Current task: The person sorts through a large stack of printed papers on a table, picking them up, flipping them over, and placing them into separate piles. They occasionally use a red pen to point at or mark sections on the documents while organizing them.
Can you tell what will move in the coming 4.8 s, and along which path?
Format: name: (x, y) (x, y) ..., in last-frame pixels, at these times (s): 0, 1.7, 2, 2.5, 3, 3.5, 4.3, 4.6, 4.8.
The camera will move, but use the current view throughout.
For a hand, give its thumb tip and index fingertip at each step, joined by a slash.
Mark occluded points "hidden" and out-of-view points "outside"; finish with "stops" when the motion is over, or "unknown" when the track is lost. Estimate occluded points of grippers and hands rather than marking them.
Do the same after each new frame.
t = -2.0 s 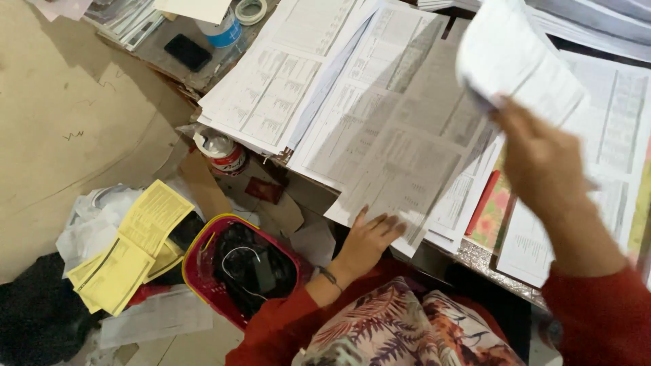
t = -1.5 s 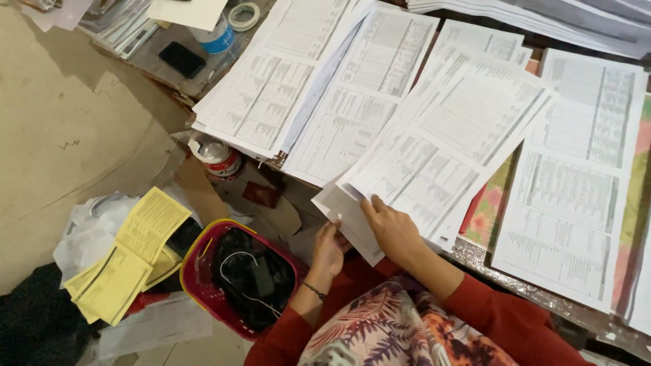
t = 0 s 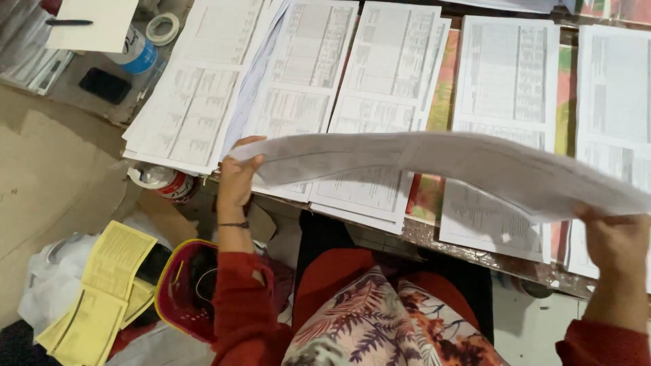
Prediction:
set of long printed sheets: (417, 163) (298, 79) (196, 68) (213, 65) stops
left hand: (263, 155)/(266, 153) (191, 174)/(187, 161) (162, 153)/(158, 139) (162, 149)/(145, 145) (234, 157)/(236, 147) (381, 172)/(382, 174) (573, 271)/(589, 255) (565, 255)/(576, 254) (575, 251)/(577, 251)
right hand: (581, 205)/(582, 201) (538, 181)/(533, 171) (534, 207)/(523, 197) (526, 200)/(526, 196) (520, 200)/(517, 200) (582, 234)/(572, 239) outside outside outside

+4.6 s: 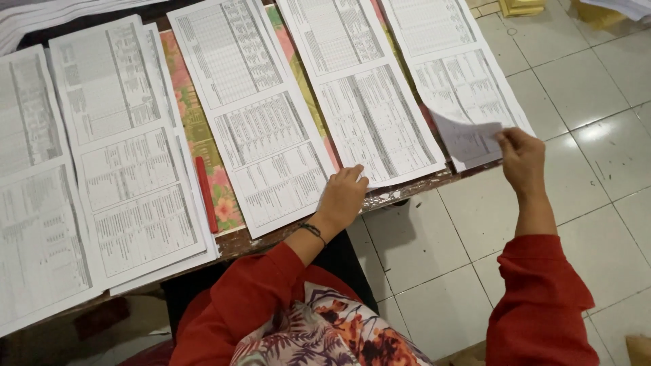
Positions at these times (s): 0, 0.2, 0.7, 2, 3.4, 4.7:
set of long printed sheets: (448, 56) (438, 63) (371, 76) (282, 106) (187, 110) hidden
left hand: (354, 190)/(361, 184) (359, 183)/(361, 181) (357, 179)/(359, 180) (201, 233)/(189, 220) (93, 289)/(78, 287) (95, 292)/(97, 274)
right hand: (500, 136)/(493, 137) (471, 124)/(462, 129) (406, 159)/(403, 159) (309, 142)/(322, 165) (195, 138)/(203, 137) unknown

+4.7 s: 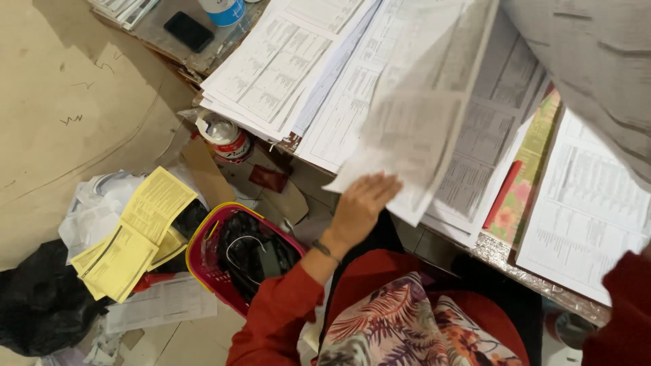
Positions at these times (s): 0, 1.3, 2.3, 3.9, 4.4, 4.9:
set of long printed sheets: hidden (403, 146) (439, 142) (417, 181) (435, 159) (346, 55)
left hand: (386, 194)/(401, 185) (307, 205)/(306, 193) (304, 143)/(292, 122) (293, 162)/(299, 153) (294, 156)/(302, 149) (222, 140)/(225, 129)

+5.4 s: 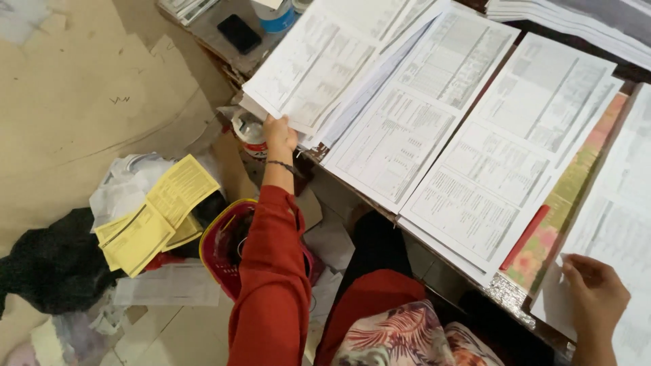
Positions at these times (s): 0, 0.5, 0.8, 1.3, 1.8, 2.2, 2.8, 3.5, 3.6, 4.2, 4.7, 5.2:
red pen: (524, 237) (524, 237) (524, 237) (548, 221) outside outside outside outside outside outside outside (528, 158)
set of long printed sheets: (341, 30) (342, 45) (340, 40) stops
left hand: (286, 116)/(281, 104) (286, 114)/(279, 102) (292, 141)/(277, 128) (444, 181)/(459, 171) (454, 198)/(467, 194) (451, 199)/(463, 196) (451, 199)/(463, 197) (453, 197)/(468, 196) (454, 196)/(468, 195) (452, 198)/(465, 197) (449, 200)/(465, 196) (457, 295)/(473, 288)
right hand: (567, 264)/(573, 260) (545, 253)/(549, 243) (511, 237)/(536, 239) (518, 228)/(534, 234) outside outside outside outside outside outside outside (541, 177)/(531, 159)

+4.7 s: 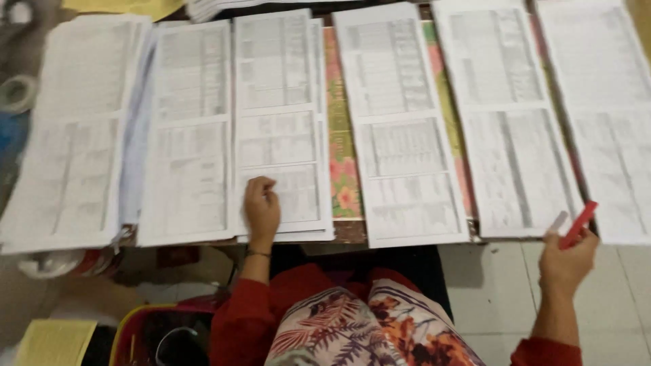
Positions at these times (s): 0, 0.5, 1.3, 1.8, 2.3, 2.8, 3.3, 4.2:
red pen: (578, 225) (296, 121) (214, 150) (246, 181) (341, 163) stops
set of long printed sheets: (605, 110) (605, 110) (605, 110) (605, 110) (605, 110) (605, 110) (581, 83) (419, 105)
left hand: (266, 196)/(273, 184) (319, 265)/(324, 251) (234, 271)/(233, 259) (223, 284)/(225, 273) (244, 234)/(251, 227) (446, 205)/(446, 187) (485, 215)/(483, 216) (382, 222)/(384, 221)
right hand: (556, 229)/(578, 225) (309, 133)/(297, 123) (230, 160)/(221, 152) (264, 198)/(258, 166) (388, 180)/(387, 156) (621, 223)/(615, 218) (560, 182)/(551, 175) (390, 234)/(389, 218)

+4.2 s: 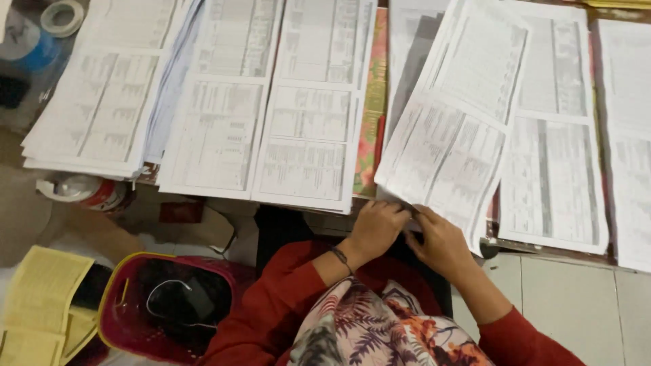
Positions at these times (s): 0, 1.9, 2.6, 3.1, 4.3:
set of long printed sheets: (463, 112) (381, 23) (309, 120) (278, 141) (302, 122)
left hand: (402, 221)/(405, 221) (286, 216)/(290, 211) (231, 231)/(234, 224) (205, 240)/(202, 228) (124, 170)/(117, 152)
right hand: (407, 235)/(409, 219) (404, 55)/(397, 21) (263, 219)/(240, 219) (323, 183)/(314, 161) (430, 146)/(435, 145)

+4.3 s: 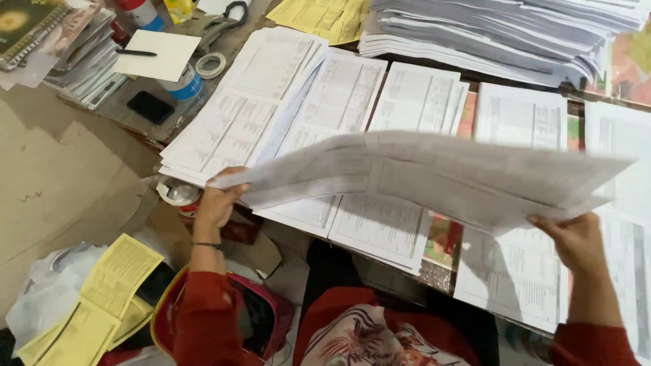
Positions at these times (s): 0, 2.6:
set of long printed sheets: (392, 173) (356, 175)
left hand: (246, 186)/(245, 171) (229, 203)/(234, 195)
right hand: (527, 219)/(531, 219) (540, 219)/(504, 206)

